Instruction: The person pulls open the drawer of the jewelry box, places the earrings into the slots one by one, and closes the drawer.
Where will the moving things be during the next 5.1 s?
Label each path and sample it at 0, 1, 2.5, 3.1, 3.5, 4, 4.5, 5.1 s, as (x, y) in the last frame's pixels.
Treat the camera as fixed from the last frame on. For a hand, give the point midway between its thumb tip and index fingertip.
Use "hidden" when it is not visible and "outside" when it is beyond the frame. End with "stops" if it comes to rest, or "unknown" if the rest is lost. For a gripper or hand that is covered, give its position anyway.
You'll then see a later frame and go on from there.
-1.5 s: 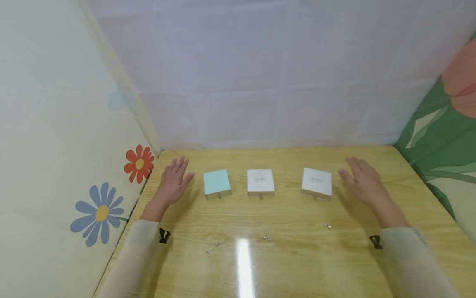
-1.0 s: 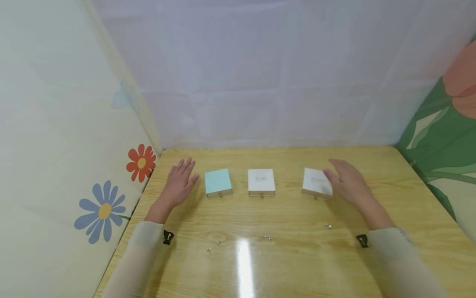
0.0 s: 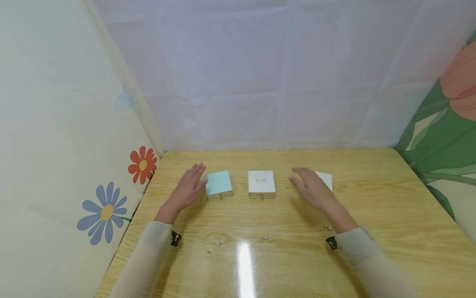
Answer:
left hand: (208, 173) (214, 175) (215, 178) stops
right hand: (296, 173) (258, 183) (226, 201) (222, 202) (221, 203) stops

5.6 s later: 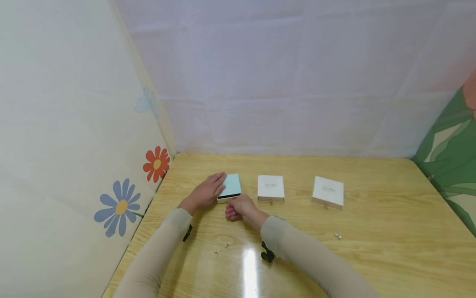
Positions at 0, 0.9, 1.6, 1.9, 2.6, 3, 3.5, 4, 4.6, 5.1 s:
right hand: (230, 209) (231, 213) (230, 219) (229, 220) (230, 226) stops

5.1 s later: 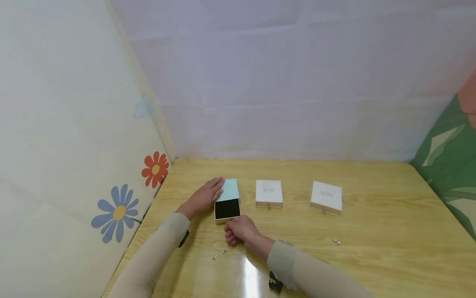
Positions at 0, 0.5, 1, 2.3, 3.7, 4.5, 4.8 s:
small silver earring: (225, 252) (225, 252) (225, 252) (225, 251) (225, 251) (224, 244) (224, 238)
right hand: (228, 232) (229, 238) (229, 249) (230, 255) (231, 254) (227, 247) (228, 242)

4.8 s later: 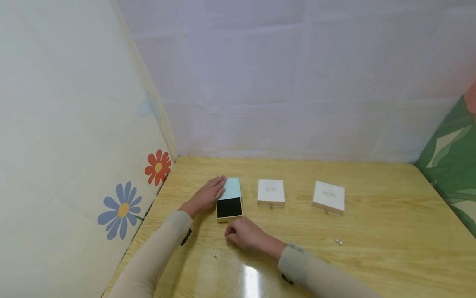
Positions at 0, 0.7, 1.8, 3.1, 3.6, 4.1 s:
small silver earring: (226, 237) (229, 223) (233, 210) stops
right hand: (229, 241) (232, 225) (237, 213) stops

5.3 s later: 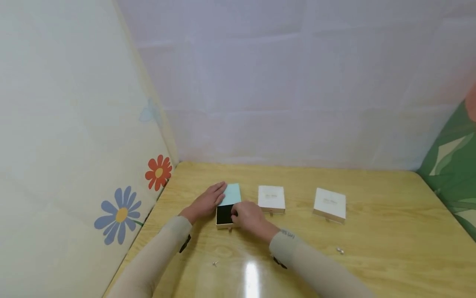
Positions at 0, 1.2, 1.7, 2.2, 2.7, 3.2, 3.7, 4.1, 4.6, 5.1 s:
right hand: (235, 219) (224, 234) (222, 245) (218, 258) (217, 268) (215, 270) (215, 270) (215, 269) (216, 266) (219, 260)

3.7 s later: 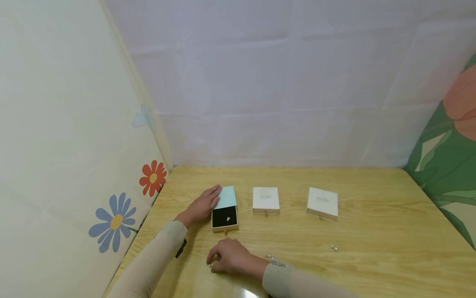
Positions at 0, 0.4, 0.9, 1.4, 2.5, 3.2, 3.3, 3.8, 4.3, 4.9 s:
small silver earring: (210, 266) (210, 266) (211, 264) (214, 260) (214, 230) (219, 221) stops
right hand: (212, 272) (213, 271) (214, 268) (216, 262) (218, 232) (222, 223) stops

